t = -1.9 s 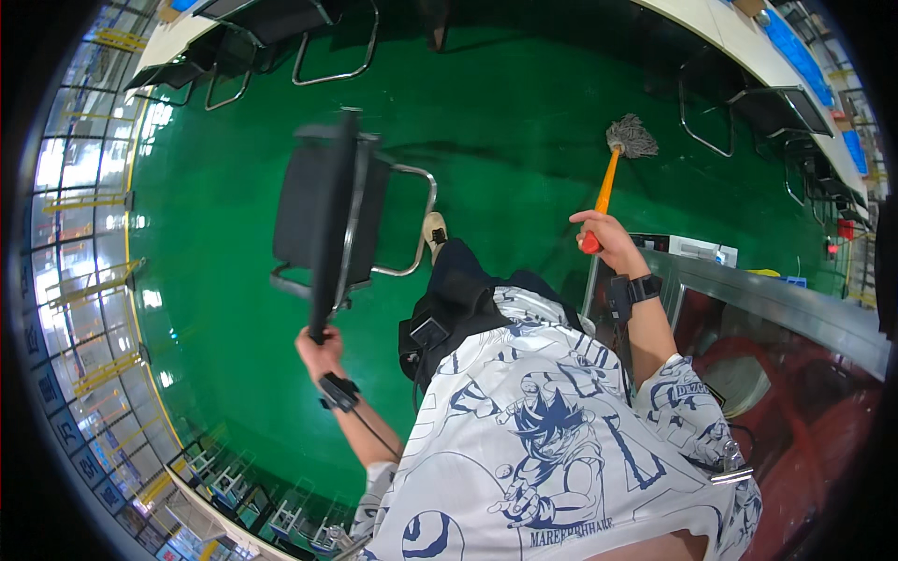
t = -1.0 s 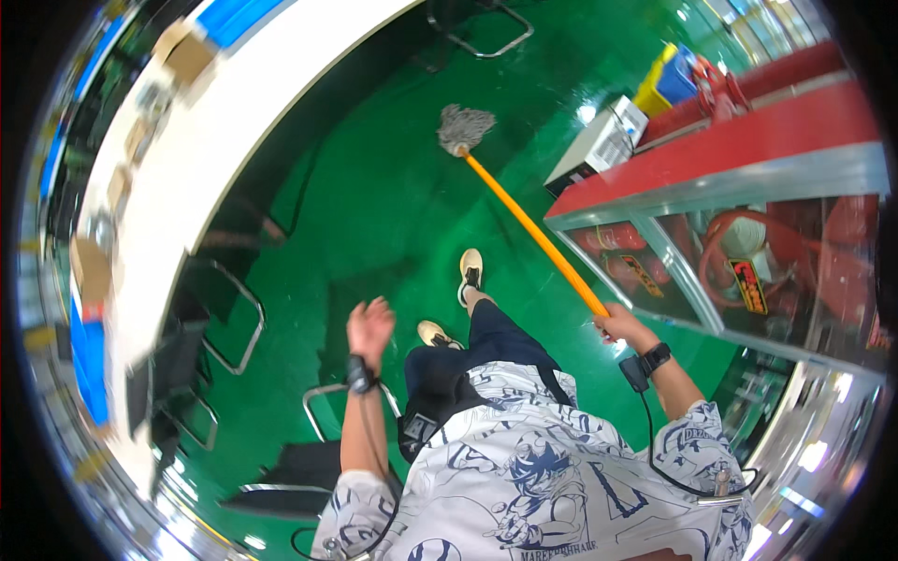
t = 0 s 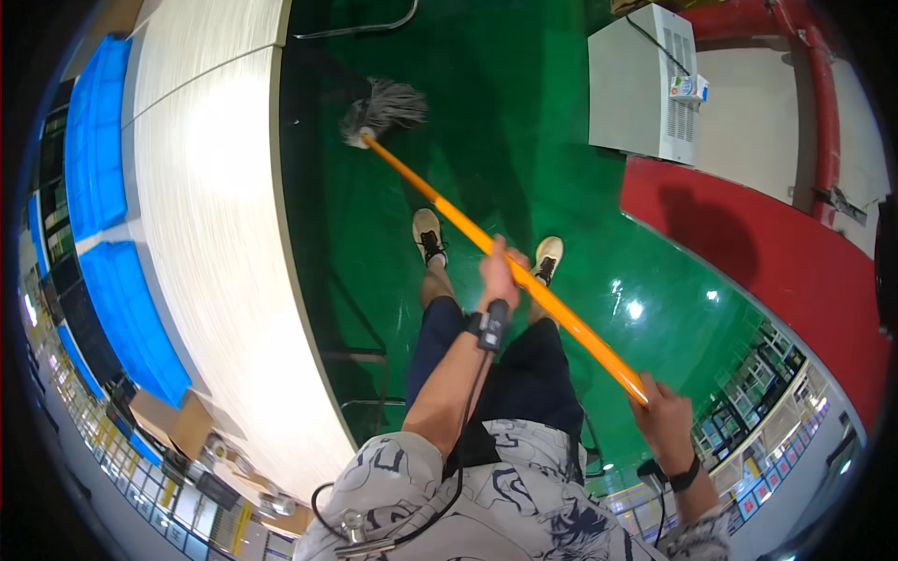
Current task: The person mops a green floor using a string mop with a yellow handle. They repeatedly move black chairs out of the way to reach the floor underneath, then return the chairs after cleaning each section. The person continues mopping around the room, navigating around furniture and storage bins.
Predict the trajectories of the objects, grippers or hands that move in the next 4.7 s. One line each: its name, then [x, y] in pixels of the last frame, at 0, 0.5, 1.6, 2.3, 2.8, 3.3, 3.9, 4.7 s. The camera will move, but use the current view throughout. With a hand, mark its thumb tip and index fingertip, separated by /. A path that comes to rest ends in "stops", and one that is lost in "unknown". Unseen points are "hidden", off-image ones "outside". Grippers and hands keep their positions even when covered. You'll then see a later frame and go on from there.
string mop with yellow handle: [474, 233] [313, 187] [404, 215] [430, 291] [500, 289] [323, 279] [495, 315] [321, 325]
left hand: [500, 237]/[509, 253] [312, 196]/[319, 197] [431, 213]/[438, 222] [444, 279]/[449, 287] [584, 342]/[585, 352] [322, 259]/[326, 258] [576, 346]/[575, 349] [319, 314]/[325, 313]
right hand: [630, 401]/[644, 378] [394, 246]/[400, 237] [556, 347]/[571, 341] [557, 376]/[569, 369] [662, 432]/[672, 430] [422, 335]/[428, 322] [655, 410]/[666, 406] [408, 366]/[408, 363]

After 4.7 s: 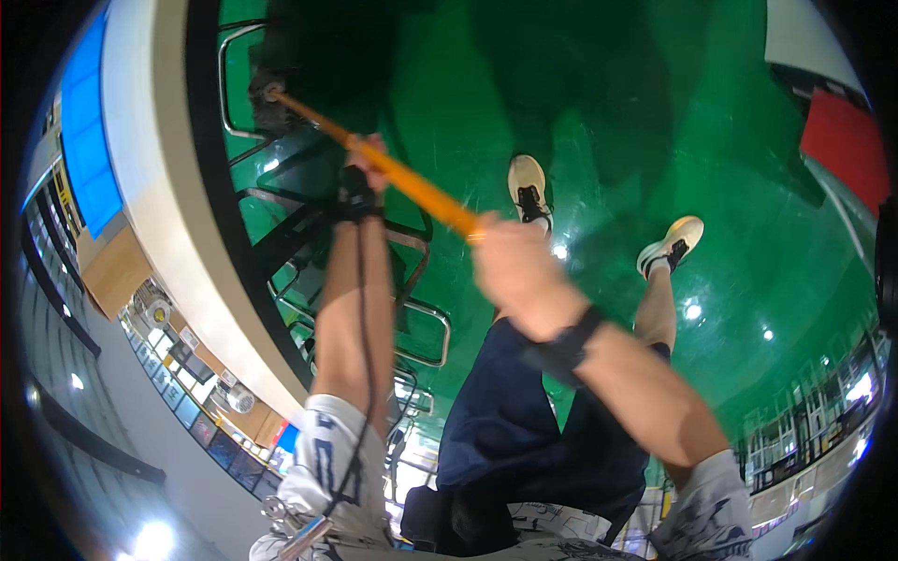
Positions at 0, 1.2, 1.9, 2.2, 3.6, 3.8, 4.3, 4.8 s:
string mop with yellow handle: [342, 136] [406, 192] [575, 272] [623, 267] [740, 324] [778, 293] [750, 264] [661, 324]
left hand: [352, 139]/[364, 141] [423, 196]/[437, 203] [640, 310]/[647, 319] [712, 320]/[716, 329] [796, 391]/[795, 401] [840, 368]/[836, 371] [838, 314]/[831, 306] [733, 359]/[736, 359]
right hand: [492, 249]/[493, 241] [599, 318]/[603, 317] [736, 440]/[752, 436] [810, 426]/[819, 416] unknown

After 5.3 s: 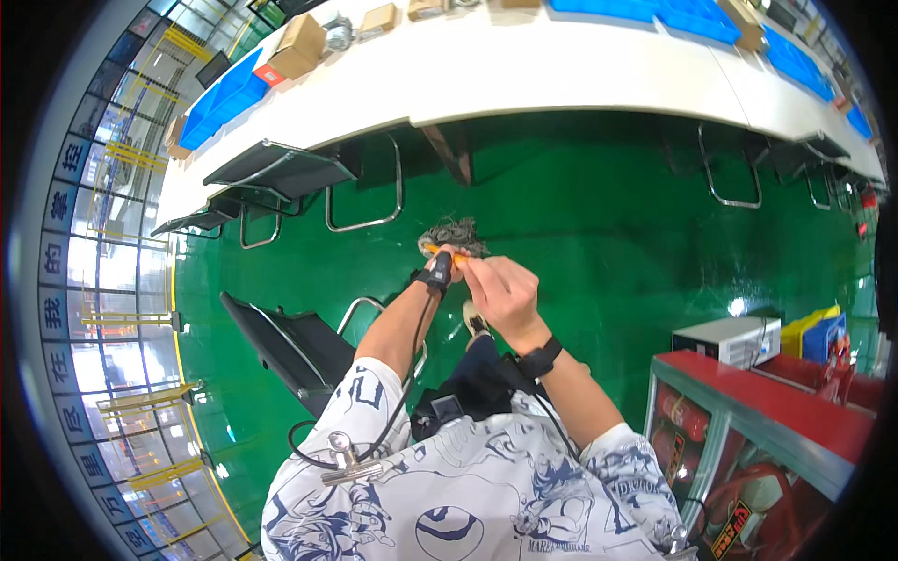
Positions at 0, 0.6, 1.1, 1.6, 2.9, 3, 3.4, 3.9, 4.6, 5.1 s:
string mop with yellow handle: [441, 248] [354, 160] [343, 177] stops
black chair with chrome frame: [306, 353] [306, 353] [306, 353] [302, 375] [495, 383] [537, 372] [625, 323] [647, 266] [668, 246] [671, 248]
left hand: [457, 246]/[461, 247] [347, 261]/[365, 259] [279, 398]/[291, 390] [319, 371]/[311, 367] [529, 472]/[528, 454] [555, 469]/[560, 447] [583, 394]/[606, 375] [617, 324]/[635, 309] [641, 258]/[656, 237] [638, 266]/[648, 245]
right hand: [468, 264]/[472, 260] [290, 86]/[290, 66] [287, 132]/[292, 133] [263, 337]/[267, 321] [573, 389]/[580, 381] [614, 386]/[620, 380] [672, 372]/[677, 376] [695, 314]/[701, 327] [745, 268]/[717, 289] [769, 266]/[755, 271]

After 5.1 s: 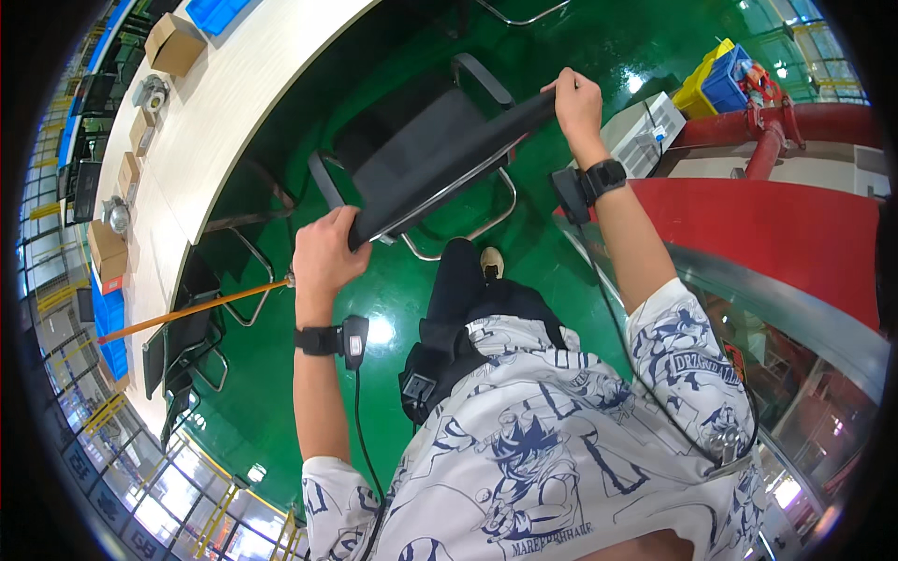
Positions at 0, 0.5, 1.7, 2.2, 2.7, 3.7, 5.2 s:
string mop with yellow handle: [203, 306] [203, 306] [203, 306] [203, 306] [214, 293] [436, 273] [442, 280]
black chair with chrome frame: [424, 157] [409, 150] [392, 60] [346, 59] stops
left hand: [363, 241]/[355, 213] [354, 249]/[348, 230] [275, 89]/[265, 84] [187, 310]/[193, 322] [194, 289]/[200, 290] [428, 332]/[429, 331] [426, 330]/[426, 325]
right hand: [564, 73]/[553, 89] [540, 71]/[526, 93] outside outside outside [425, 413]/[422, 423] [401, 392]/[389, 397]

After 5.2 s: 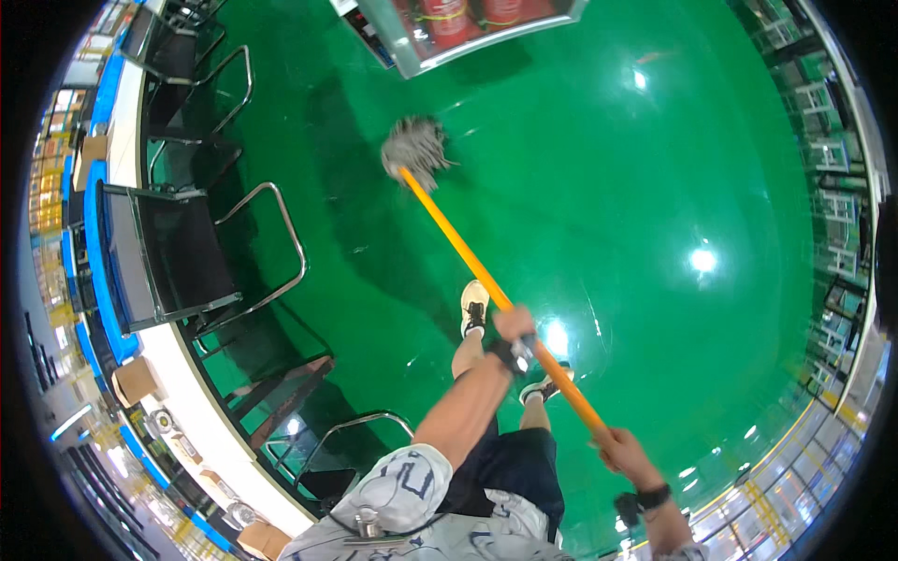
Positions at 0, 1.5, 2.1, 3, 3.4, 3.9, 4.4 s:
string mop with yellow handle: [474, 264] [550, 363] [364, 269] [585, 446] [555, 337] [520, 256] [594, 444]
left hand: [540, 327]/[534, 323] [609, 418]/[613, 433] [381, 275]/[383, 284] [617, 494]/[612, 496] [565, 375]/[562, 380] [507, 272]/[502, 273] [618, 501]/[615, 504]
right hand: [599, 428]/[594, 447] [651, 514]/[665, 516] [416, 388]/[431, 386] outside [583, 483]/[576, 496] [544, 395]/[536, 404] [634, 559]/outside

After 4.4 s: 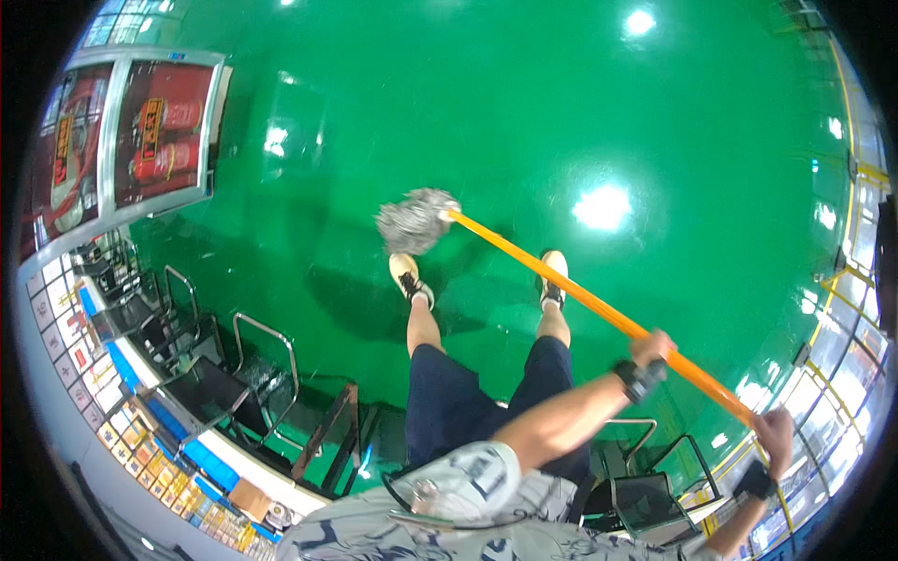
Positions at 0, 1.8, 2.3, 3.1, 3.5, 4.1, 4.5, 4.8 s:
string mop with yellow handle: [568, 286] [509, 285] [268, 337] [623, 324] [466, 342] [367, 436] [485, 300] [528, 197]
left hand: [661, 338]/[660, 344] [610, 297]/[619, 319] [293, 328]/[296, 335] [717, 337]/[721, 349] [525, 296]/[540, 304] [392, 406]/[396, 410] [582, 254]/[584, 270] [659, 164]/[673, 175]
right hand: [749, 418]/[754, 431] [760, 381]/[769, 394] [321, 407]/[332, 399] [814, 409]/[821, 419] [684, 379]/[722, 407] [392, 459]/[396, 451] [761, 290]/[793, 253] unknown

